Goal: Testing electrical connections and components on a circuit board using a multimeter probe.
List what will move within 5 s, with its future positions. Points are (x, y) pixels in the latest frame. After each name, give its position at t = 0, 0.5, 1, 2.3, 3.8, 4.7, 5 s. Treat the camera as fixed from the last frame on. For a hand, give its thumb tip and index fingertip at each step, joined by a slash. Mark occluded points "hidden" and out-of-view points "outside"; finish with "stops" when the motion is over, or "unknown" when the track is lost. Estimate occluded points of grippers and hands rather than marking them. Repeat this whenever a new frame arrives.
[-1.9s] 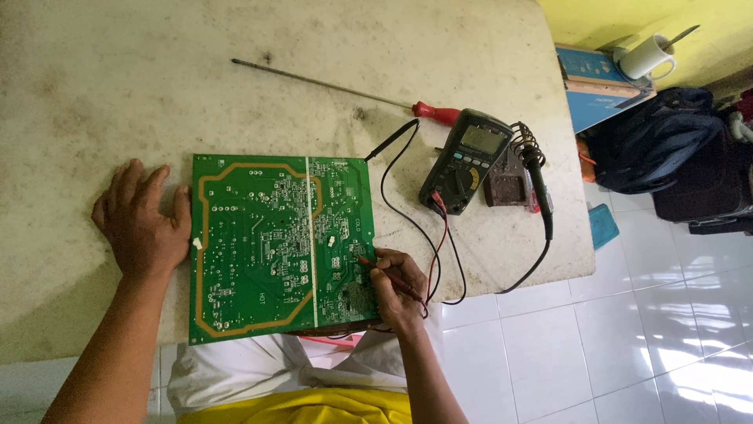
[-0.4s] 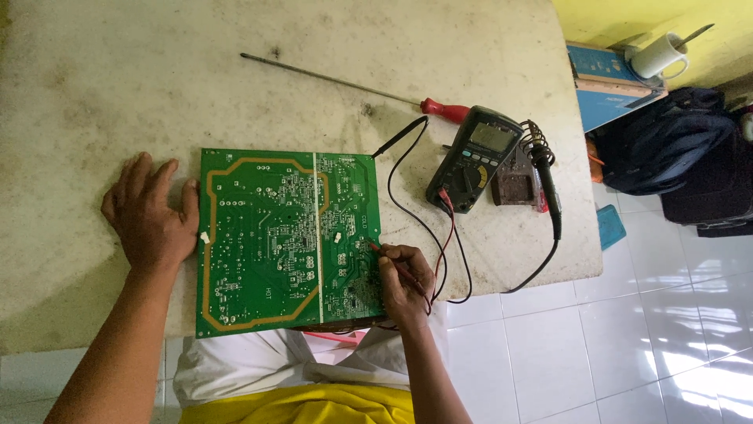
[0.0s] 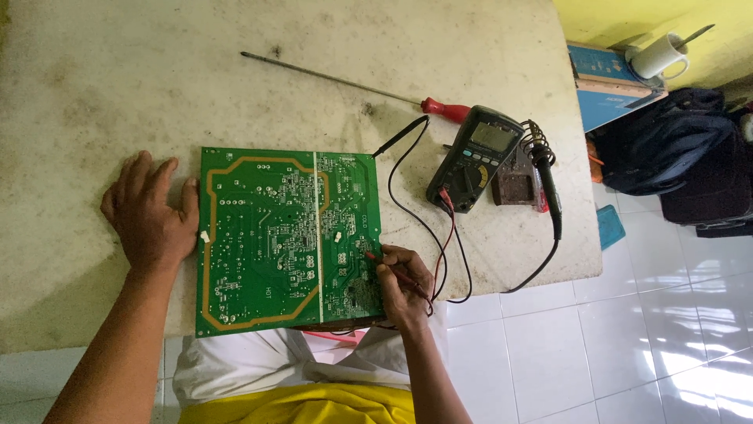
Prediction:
red multimeter probe: (398, 273) (399, 273) (399, 277) (398, 279) (419, 297) (410, 314) (412, 314)
right hand: (383, 266)/(383, 262) (388, 266)/(386, 261) (386, 270)/(386, 265) (386, 273)/(384, 269) (405, 290)/(400, 276) (391, 298)/(389, 292) (392, 299)/(388, 293)

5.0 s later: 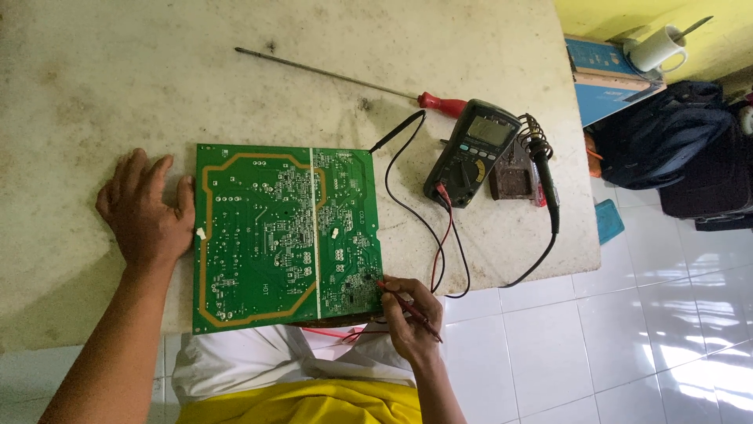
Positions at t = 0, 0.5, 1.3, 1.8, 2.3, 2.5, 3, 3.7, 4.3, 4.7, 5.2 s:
red multimeter probe: (409, 310) (393, 261) (393, 257) (433, 277) (413, 307) (392, 281) (386, 254) (347, 281) (338, 282) (329, 280) (323, 279)
right hand: (389, 295)/(386, 289) (375, 250)/(373, 244) (374, 250)/(372, 246) (418, 267)/(413, 257) (395, 289)/(387, 272) (378, 266)/(371, 256) (369, 242)/(377, 238) (327, 274)/(333, 269) (315, 279)/(324, 274) (310, 279)/(316, 274) (298, 281)/(301, 274)

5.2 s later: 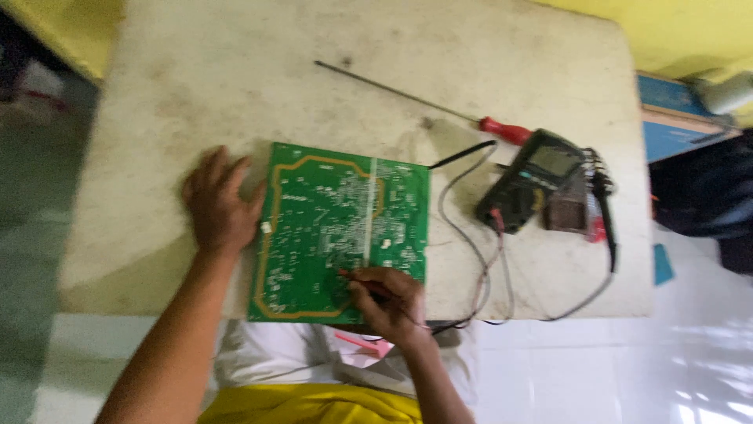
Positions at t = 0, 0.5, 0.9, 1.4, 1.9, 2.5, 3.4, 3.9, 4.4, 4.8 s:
red multimeter probe: (373, 287) (392, 285) (388, 287) (374, 287) (366, 291) (412, 283) (422, 283) stops
right hand: (349, 286)/(353, 279) (356, 284)/(359, 278) (354, 285)/(355, 279) (350, 286)/(355, 279) (351, 289)/(356, 281) (406, 272)/(414, 273) (427, 275)/(432, 275) stops

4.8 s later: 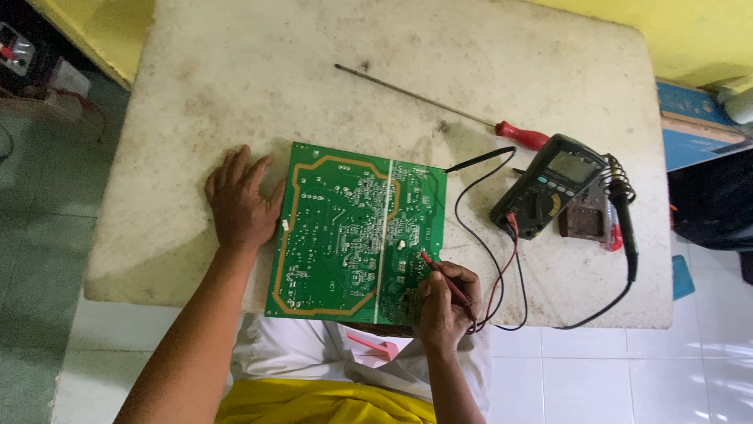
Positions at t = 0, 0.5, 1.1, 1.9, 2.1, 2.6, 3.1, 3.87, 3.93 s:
red multimeter probe: (446, 280) (509, 232) (535, 136) (483, 163) (482, 161) (495, 170) stops
black multimeter probe: (479, 159) (479, 159) (533, 141) (497, 166) (493, 171) (489, 192) (482, 221) (508, 234) (520, 239)
left hand: (285, 179)/(270, 159) (282, 179)/(268, 160) (281, 178)/(268, 162) (281, 177)/(267, 162) (280, 177)/(267, 162) (281, 178)/(268, 163) (280, 177)/(270, 162) (265, 168)/(260, 156) (269, 161)/(265, 149)
right hand: (437, 273)/(444, 274) (503, 219)/(483, 212) (497, 136)/(488, 127) (472, 143)/(472, 157) (470, 155)/(473, 156) (475, 169)/(465, 183) (469, 217)/(501, 198) (515, 224)/(489, 217) (530, 234)/(499, 223)

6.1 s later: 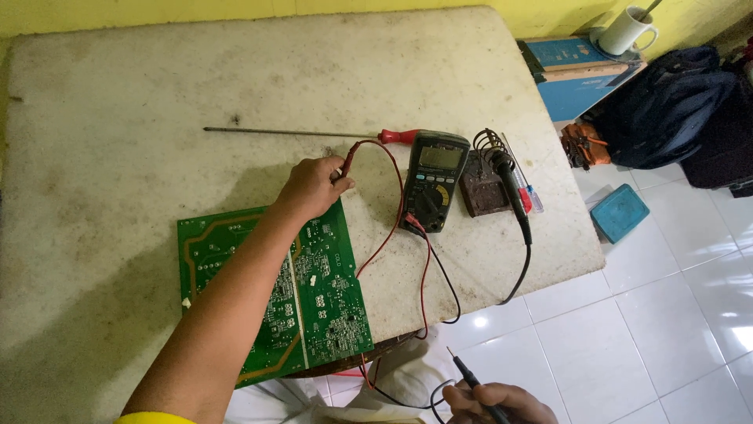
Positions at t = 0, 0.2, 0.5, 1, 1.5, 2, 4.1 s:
black multimeter probe: hidden (477, 384) (476, 379) (455, 340) (373, 220) (360, 219) (357, 223)
left hand: (354, 182)/(344, 179) (356, 182)/(346, 174) (360, 184)/(344, 163) (192, 194)/(179, 176) (167, 273)/(159, 260) (169, 275)/(160, 261) (162, 262)/(134, 251)

